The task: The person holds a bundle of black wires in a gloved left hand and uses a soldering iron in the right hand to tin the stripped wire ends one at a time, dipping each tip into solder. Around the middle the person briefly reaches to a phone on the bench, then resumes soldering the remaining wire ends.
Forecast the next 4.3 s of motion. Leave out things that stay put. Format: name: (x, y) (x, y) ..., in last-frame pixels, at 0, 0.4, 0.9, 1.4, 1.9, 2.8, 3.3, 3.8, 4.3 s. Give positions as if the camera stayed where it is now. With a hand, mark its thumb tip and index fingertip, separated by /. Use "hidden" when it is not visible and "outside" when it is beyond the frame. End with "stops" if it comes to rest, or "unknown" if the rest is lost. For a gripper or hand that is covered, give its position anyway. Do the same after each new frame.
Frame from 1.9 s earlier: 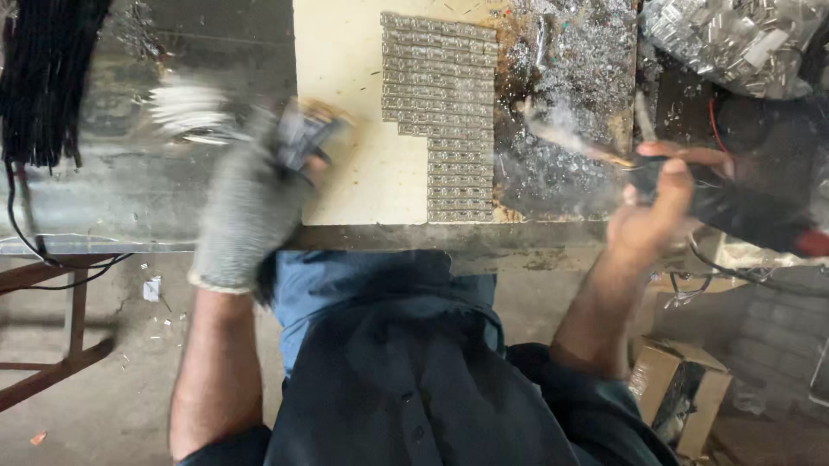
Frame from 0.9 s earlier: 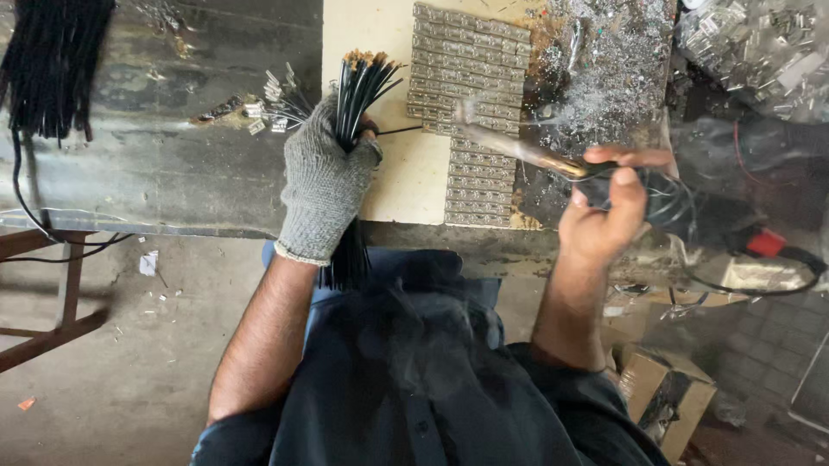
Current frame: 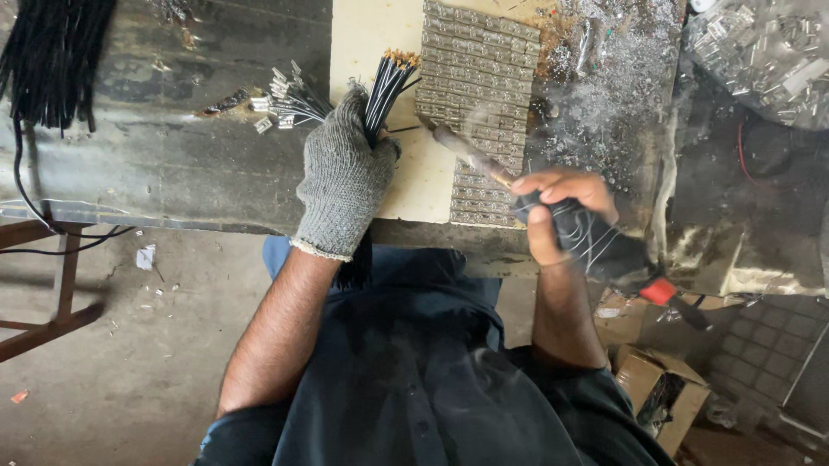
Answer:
bundle of black wires: (367, 142) (363, 138) (213, 133) (341, 153) (366, 140) (376, 142) (372, 136) (240, 134) (358, 183)
soldering iron: (560, 217) (610, 209) (714, 212) (689, 183) (686, 203) (585, 211) (642, 212) (701, 214) (695, 209)
small metal connector plate: (449, 124) (449, 124) (449, 124) (449, 124) (449, 124) (449, 124) (449, 124) (359, 106) (434, 171)
left hand: (386, 142)/(361, 92) (382, 137)/(357, 90) (249, 102)/(250, 72) (372, 144)/(374, 136) (390, 132)/(384, 114) (398, 134)/(389, 95) (394, 129)/(385, 87) (285, 119)/(270, 103) (377, 178)/(371, 150)
right hand: (535, 204)/(554, 192) (622, 200)/(614, 172) (720, 193)/(734, 187) (673, 157)/(690, 156) (688, 183)/(702, 177) (553, 184)/(570, 181) (648, 197)/(656, 187) (702, 189)/(711, 186) (697, 183)/(707, 177)

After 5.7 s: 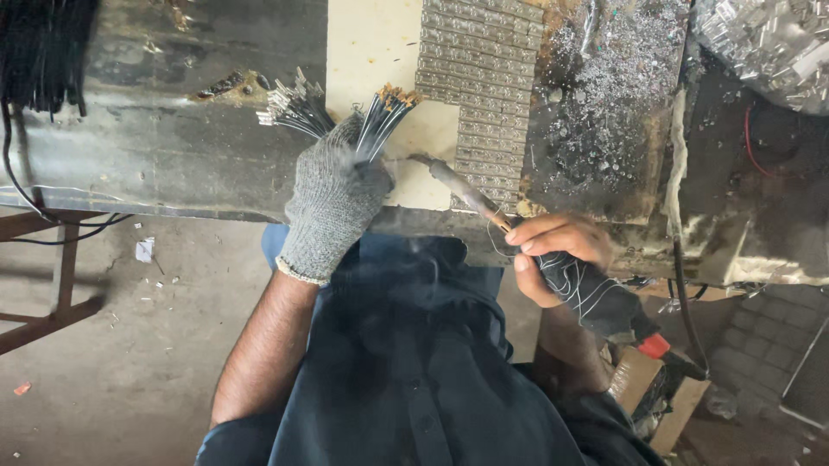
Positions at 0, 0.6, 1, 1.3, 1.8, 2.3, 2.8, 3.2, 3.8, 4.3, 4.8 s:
bundle of black wires: (360, 163) (350, 169) (346, 169) (350, 167) (345, 167) (345, 168) (361, 165) (361, 164) (171, 122) (312, 153) (324, 119)
soldering iron: (547, 259) (601, 245) (598, 242) (578, 233) (567, 225) (581, 224) (566, 231) (613, 239) (736, 233) (689, 171) (664, 167)
small metal connector plate: hidden (428, 159) (426, 158) (427, 158) (426, 160) (426, 162) (427, 161) (427, 160) (313, 95) hidden hidden
left hand: (381, 172)/(379, 144) (375, 162)/(368, 129) (373, 160)/(364, 130) (375, 157)/(365, 121) (370, 162)/(364, 136) (370, 161)/(363, 131) (379, 167)/(362, 122) (382, 168)/(359, 122) (226, 111)/(204, 89) (345, 138)/(347, 120) (353, 104)/(352, 73)
right hand: (520, 248)/(536, 246) (599, 229)/(611, 215) (595, 228)/(605, 212) (571, 222)/(581, 207) (556, 221)/(565, 205) (576, 215)/(582, 197) (555, 222)/(566, 209) (618, 226)/(625, 211) (756, 228)/(757, 215) (681, 146)/(694, 142) (673, 154)/(680, 140)

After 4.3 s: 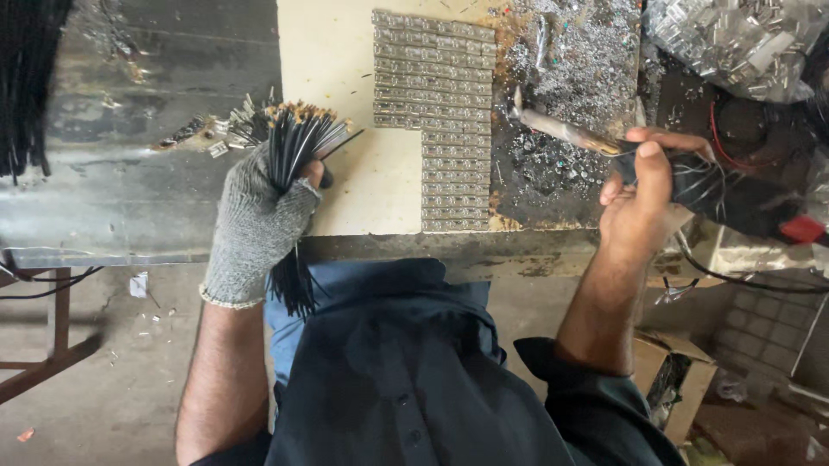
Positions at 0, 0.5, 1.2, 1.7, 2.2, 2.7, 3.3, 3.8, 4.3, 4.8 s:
bundle of black wires: (285, 188) (295, 153) (327, 153) (328, 145) (212, 146) (309, 164) (339, 143) (344, 143) (343, 138) (265, 161)
soldering iron: (661, 171) (634, 171) (549, 164) (573, 185) (694, 184) (670, 182) (571, 162) (528, 203) (600, 185) (696, 176)
left hand: (316, 169)/(317, 152) (321, 135)/(318, 106) (343, 139)/(318, 101) (338, 135)/(317, 99) (254, 134)/(249, 105) (335, 151)/(333, 137) (361, 128)/(334, 87) (361, 128)/(341, 94) (356, 124)/(331, 79) (290, 146)/(286, 107)
right hand: (650, 147)/(663, 141) (641, 158)/(646, 143) (526, 153)/(540, 141) (571, 170)/(582, 154) (703, 165)/(713, 157) (669, 155)/(685, 150) (565, 148)/(572, 137) (496, 189)/(510, 180) (593, 166)/(608, 152) (699, 160)/(714, 153)

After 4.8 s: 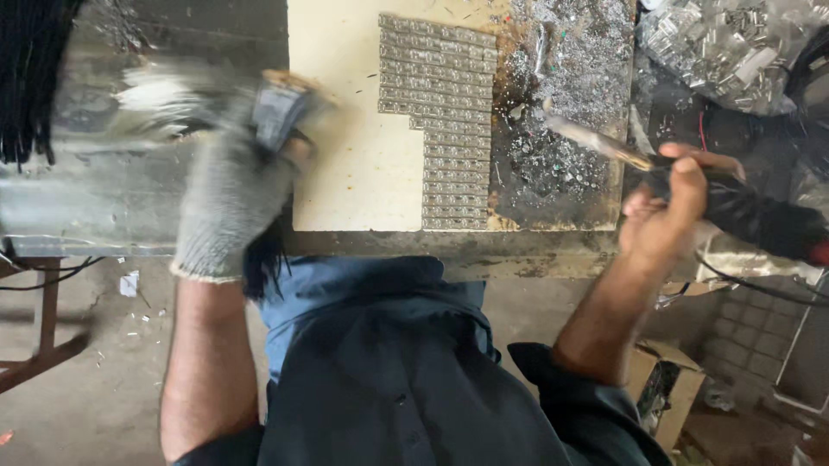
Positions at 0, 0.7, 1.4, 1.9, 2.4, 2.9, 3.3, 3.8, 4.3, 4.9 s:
bundle of black wires: (268, 158) (324, 146) (346, 145) (347, 145) (333, 144) (295, 160) (309, 153) (322, 135) (327, 134) (320, 127)
soldering iron: (686, 184) (655, 176) (568, 174) (545, 194) (635, 192) (656, 168) (665, 185) (560, 141) (524, 171) (589, 171)
left hand: (293, 143)/(291, 105) (350, 135)/(354, 119) (369, 130)/(353, 100) (370, 129)/(350, 94) (345, 145)/(339, 98) (331, 140)/(328, 113) (335, 131)/(333, 117) (339, 108)/(323, 79) (344, 110)/(320, 70) (335, 100)/(309, 59)
right hand: (689, 168)/(703, 161) (649, 153)/(666, 149) (557, 160)/(567, 150) (511, 175)/(526, 170) (633, 175)/(647, 164) (645, 151)/(659, 148) (669, 165)/(677, 156) (549, 124)/(557, 114) (492, 153)/(507, 141) (586, 159)/(599, 144)

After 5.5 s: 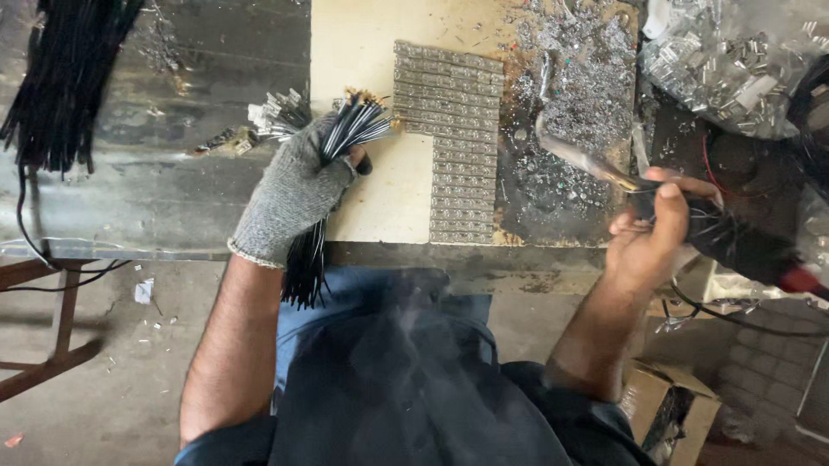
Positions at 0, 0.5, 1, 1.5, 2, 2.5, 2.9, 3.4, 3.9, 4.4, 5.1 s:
bundle of black wires: (323, 171) (323, 163) (324, 169) (336, 149) (348, 147) (354, 147) (353, 143) (284, 157) (347, 153) (361, 149) (368, 148)
soldering iron: (674, 210) (652, 193) (654, 206) (631, 190) (567, 166) (534, 179) (602, 186) (678, 202) (649, 196) (575, 170) (532, 212)
left hand: (362, 151)/(365, 126) (355, 145)/(349, 130) (358, 147)/(356, 112) (358, 133)/(359, 120) (371, 130)/(363, 101) (372, 130)/(363, 94) (366, 125)/(355, 85) (305, 133)/(301, 87) (368, 137)/(372, 122) (382, 133)/(371, 102) (387, 133)/(369, 88)
right hand: (676, 190)/(687, 184) (646, 172)/(657, 169) (652, 188)/(660, 182) (626, 172)/(637, 165) (555, 148)/(564, 141) (502, 164)/(518, 156) (596, 168)/(602, 159) (676, 182)/(688, 178) (643, 176)/(656, 168) (565, 150)/(569, 144) (506, 194)/(522, 186)

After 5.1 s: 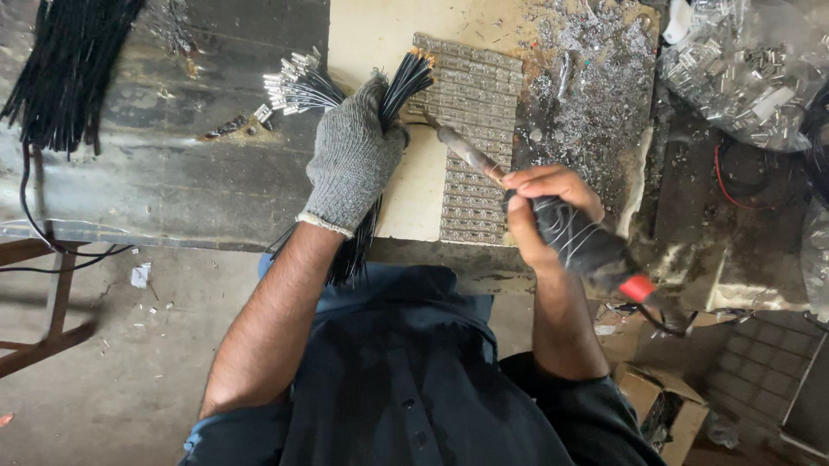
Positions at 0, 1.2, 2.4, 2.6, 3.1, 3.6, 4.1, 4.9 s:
bundle of black wires: (377, 140) (328, 151) (366, 132) (366, 131) (357, 125) (319, 152) (361, 139) (377, 131)
soldering iron: (541, 212) (681, 208) (561, 153) (546, 168) (633, 186) (671, 197) (667, 196) (579, 158)
left hand: (397, 125)/(381, 78) (358, 133)/(361, 119) (381, 117)/(360, 71) (379, 117)/(359, 70) (370, 105)/(357, 64) (355, 120)/(353, 95) (385, 114)/(382, 92) (397, 116)/(378, 66)
right hand: (516, 193)/(533, 186) (673, 188)/(689, 181) (535, 134)/(550, 128) (516, 149)/(532, 145) (636, 169)/(642, 161) (664, 177)/(673, 174) (666, 176)/(679, 167) (558, 138)/(570, 132)

